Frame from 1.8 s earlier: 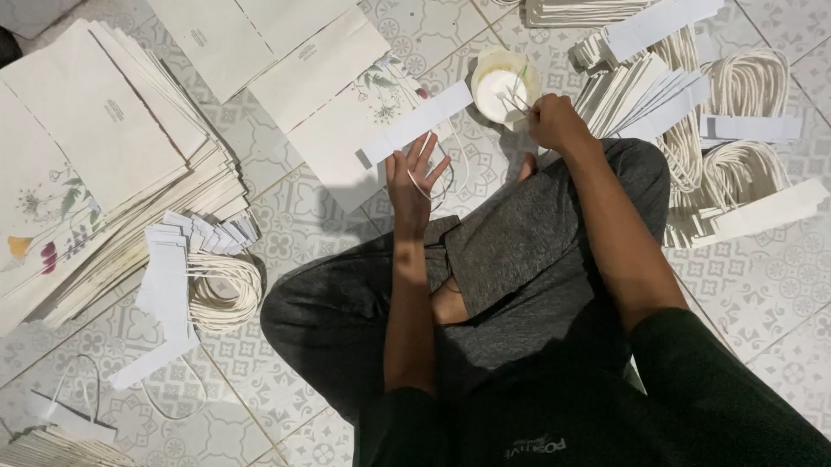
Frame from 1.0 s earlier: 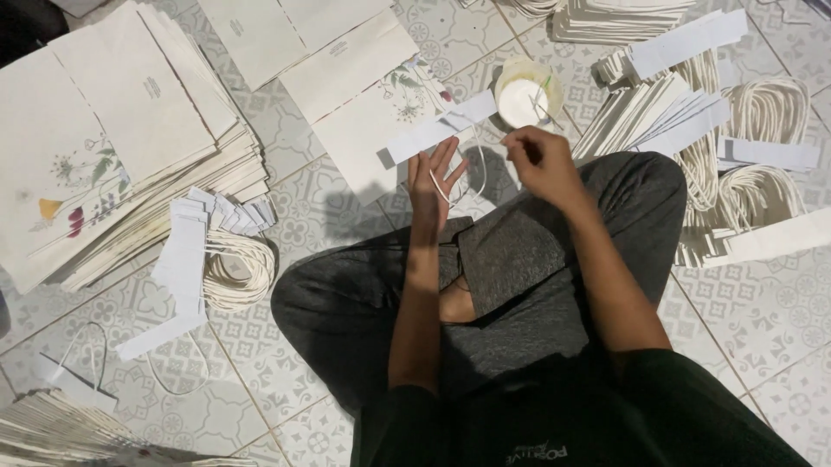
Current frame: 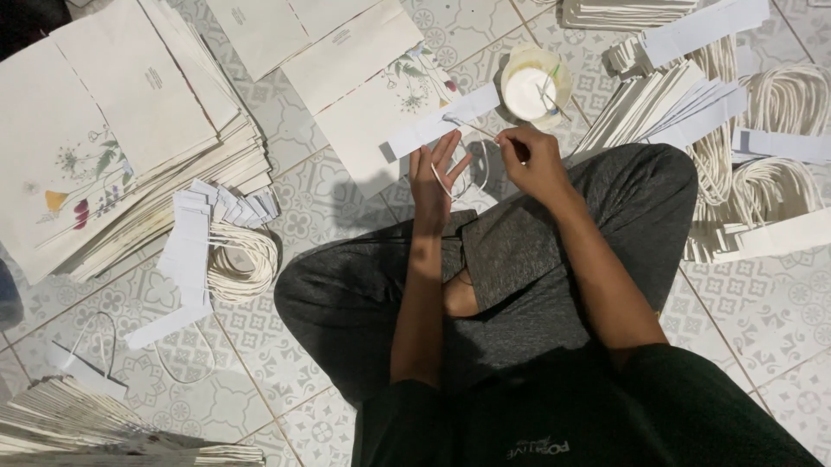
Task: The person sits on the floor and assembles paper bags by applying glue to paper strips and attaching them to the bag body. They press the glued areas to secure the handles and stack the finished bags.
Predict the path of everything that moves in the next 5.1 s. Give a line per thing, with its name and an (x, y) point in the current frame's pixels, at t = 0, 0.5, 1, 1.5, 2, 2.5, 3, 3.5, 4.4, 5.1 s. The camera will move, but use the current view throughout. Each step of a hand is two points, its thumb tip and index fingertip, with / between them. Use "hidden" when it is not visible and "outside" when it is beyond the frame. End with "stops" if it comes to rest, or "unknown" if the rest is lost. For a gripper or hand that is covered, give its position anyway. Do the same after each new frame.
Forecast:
thin glue applicator stick: (473, 127) (475, 129) (459, 138) (458, 138) (490, 119) (493, 117) (469, 133) (460, 139) (441, 154) (497, 120)
left hand: (424, 144)/(426, 127) (423, 147)/(423, 129) (424, 147)/(426, 130) (422, 147)/(431, 136) (418, 148)/(429, 151) (416, 149)/(427, 154) (418, 149)/(430, 151) (421, 147)/(433, 140) (439, 147)/(437, 137) (414, 150)/(427, 158)
right hand: (506, 139)/(499, 139) (505, 141)/(500, 139) (489, 146)/(484, 146) (489, 148)/(482, 145) (516, 136)/(510, 134) (518, 133)/(512, 131) (496, 145)/(487, 143) (487, 151)/(481, 149) (470, 162)/(458, 158) (522, 137)/(514, 137)

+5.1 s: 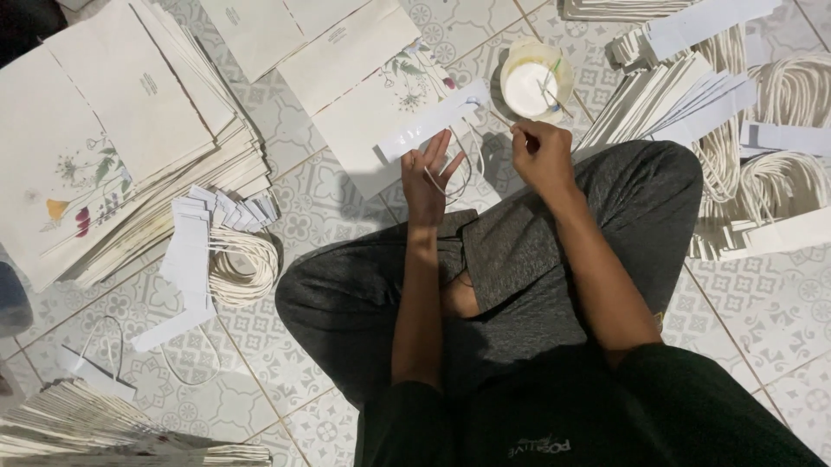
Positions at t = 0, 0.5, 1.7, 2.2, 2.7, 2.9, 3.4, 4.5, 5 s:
white cord handle with paper strip: (435, 125) (419, 122) (497, 92) (536, 70) (543, 64) (530, 64) (513, 67) (405, 141) (410, 143)
thin glue applicator stick: (495, 114) (553, 108) hidden hidden hidden hidden hidden hidden hidden
white floral paper bag: (371, 95) (371, 95) (364, 91) (328, 102) (364, 72) (364, 72) (365, 65) (354, 72) (364, 75)
left hand: (411, 145)/(424, 153) (394, 148)/(404, 159) (372, 156)/(339, 164) (344, 168)/(341, 158) (404, 157)/(381, 135) (398, 180)/(374, 148) (377, 155)/(372, 158) (355, 135)/(356, 134) (368, 136)/(367, 140)
right hand: (521, 131)/(513, 131) (550, 129)/(566, 108) (459, 153)/(458, 145) (482, 128)/(483, 118) (495, 123)/(493, 116) (486, 129)/(484, 123) (479, 132)/(479, 124) (425, 178)/(432, 192) (405, 192)/(415, 182)

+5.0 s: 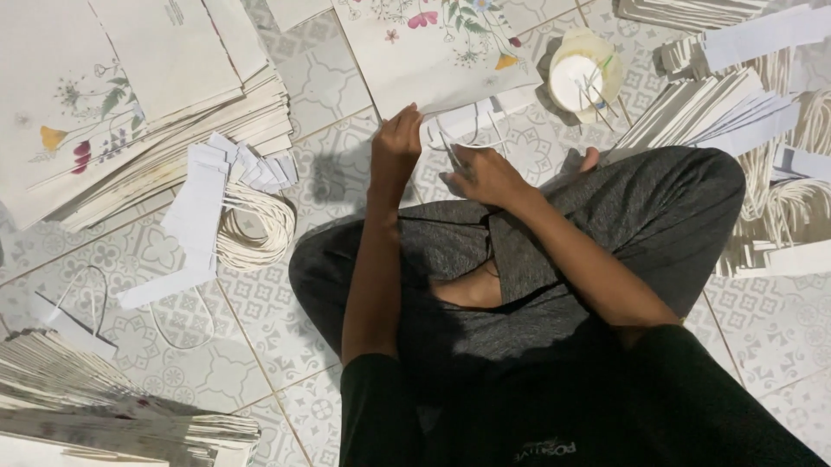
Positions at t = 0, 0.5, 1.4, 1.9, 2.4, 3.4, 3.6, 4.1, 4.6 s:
white cord handle with paper strip: (465, 126) (471, 132) (472, 136) (471, 139) (469, 139) (478, 153) (482, 154) (485, 152) (477, 156)
white floral paper bag: (438, 42) (451, 50) (453, 59) (453, 64) (454, 68) (453, 67) (453, 63) (457, 58) (452, 55)
left hand: (419, 111)/(417, 115) (429, 123)/(424, 118) (431, 133)/(427, 128) (429, 134)/(423, 129) (435, 137)/(426, 135) (454, 157)/(449, 152) (453, 168)/(448, 160) (457, 172)/(463, 135) (438, 146)/(438, 136)
right hand: (452, 178)/(461, 169) (509, 141)/(513, 136) (506, 138)/(506, 139) (506, 139)/(505, 139) (509, 136)/(505, 140) (502, 146)/(502, 137) (504, 146)/(501, 133) (503, 146)/(501, 134) (484, 138)/(484, 116)

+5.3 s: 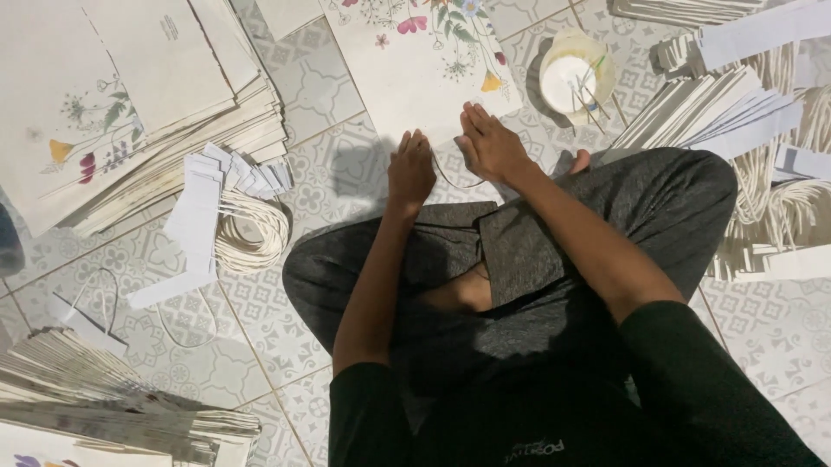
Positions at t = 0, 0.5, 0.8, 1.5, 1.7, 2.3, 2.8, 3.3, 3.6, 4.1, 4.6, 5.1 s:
white floral paper bag: (421, 54) (421, 54) (421, 54) (421, 54) (421, 54) (414, 48) (405, 49) (402, 52) (402, 56) (402, 58) (409, 64) (409, 65)
left hand: (427, 156)/(424, 139) (428, 162)/(430, 132) (432, 158)/(430, 128) (422, 156)/(417, 129) (425, 157)/(428, 124) (426, 159)/(441, 128) (428, 165)/(442, 137) (426, 163)/(434, 136) (410, 152)/(419, 133) (379, 144)/(370, 128) (382, 142)/(385, 139) (382, 144)/(387, 143)
right hand: (460, 137)/(463, 113) (463, 136)/(463, 112) (444, 144)/(439, 122) (470, 126)/(470, 107) (436, 148)/(432, 123) (479, 104)/(504, 73) (499, 87)/(501, 88) (495, 84)/(501, 86) (499, 83)/(506, 90) (489, 92)/(501, 96) (503, 85)/(508, 101) (487, 102)/(496, 96)

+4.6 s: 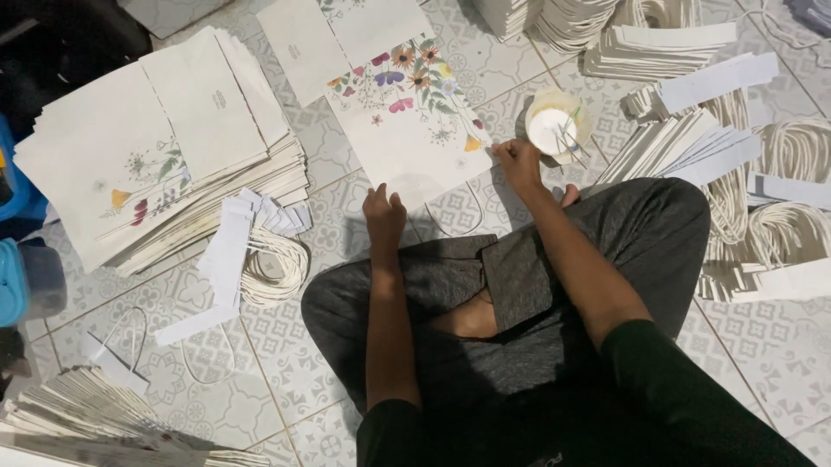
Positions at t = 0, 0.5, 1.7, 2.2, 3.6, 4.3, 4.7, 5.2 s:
white cord handle with paper strip: (454, 213) (454, 213) (454, 213) (454, 213) (474, 138) (485, 52) outside outside
white floral paper bag: (410, 122) (409, 123) (406, 119) (413, 121) (406, 202) (385, 111) (355, 52) (347, 48)
left hand: (391, 191)/(392, 185) (392, 193)/(395, 191) (398, 190)/(385, 179) (404, 191)/(388, 179) (395, 252)/(383, 245) (366, 185)/(345, 179) (348, 133)/(334, 137) (344, 147)/(311, 146)
right hand: (494, 144)/(501, 158) (482, 158)/(489, 154) (490, 140)/(489, 153) (487, 151)/(505, 142) (488, 180)/(506, 163) (479, 127)/(485, 106) (445, 71)/(452, 47) (435, 85)/(442, 57)

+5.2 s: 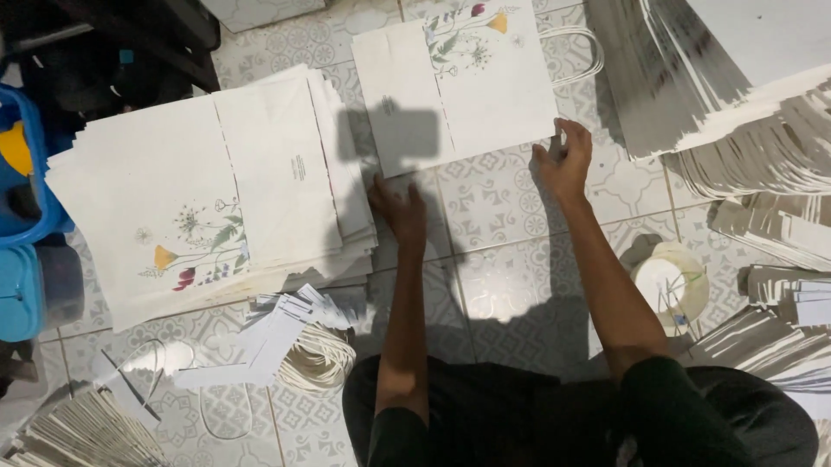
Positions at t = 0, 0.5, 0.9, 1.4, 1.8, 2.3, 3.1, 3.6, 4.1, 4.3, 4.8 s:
white floral paper bag: (454, 86) (458, 85) (461, 78) (472, 75) stops
white floral paper bag: (195, 197) (195, 197) (195, 197) (195, 197) (195, 197) (226, 208) (313, 242) (462, 232) (514, 233) (531, 231) (539, 209)
left hand: (413, 186)/(376, 175) (414, 168)/(393, 150) (426, 172)/(384, 150) (450, 203)/(422, 188) (282, 258)/(255, 253) (209, 264)/(168, 272) (272, 333)/(264, 314) (531, 335)/(527, 320) (482, 297)/(462, 270) (483, 310)/(477, 270) (486, 282)/(477, 256)
right hand: (536, 145)/(556, 118) (538, 143)/(550, 122) (551, 138)/(558, 122) (530, 171)/(545, 156) (374, 223)/(376, 203) (351, 223)/(372, 192) (448, 207)/(456, 177) (507, 250)/(548, 219) (585, 283)/(587, 251) (587, 296)/(604, 256) (590, 275)/(600, 245)

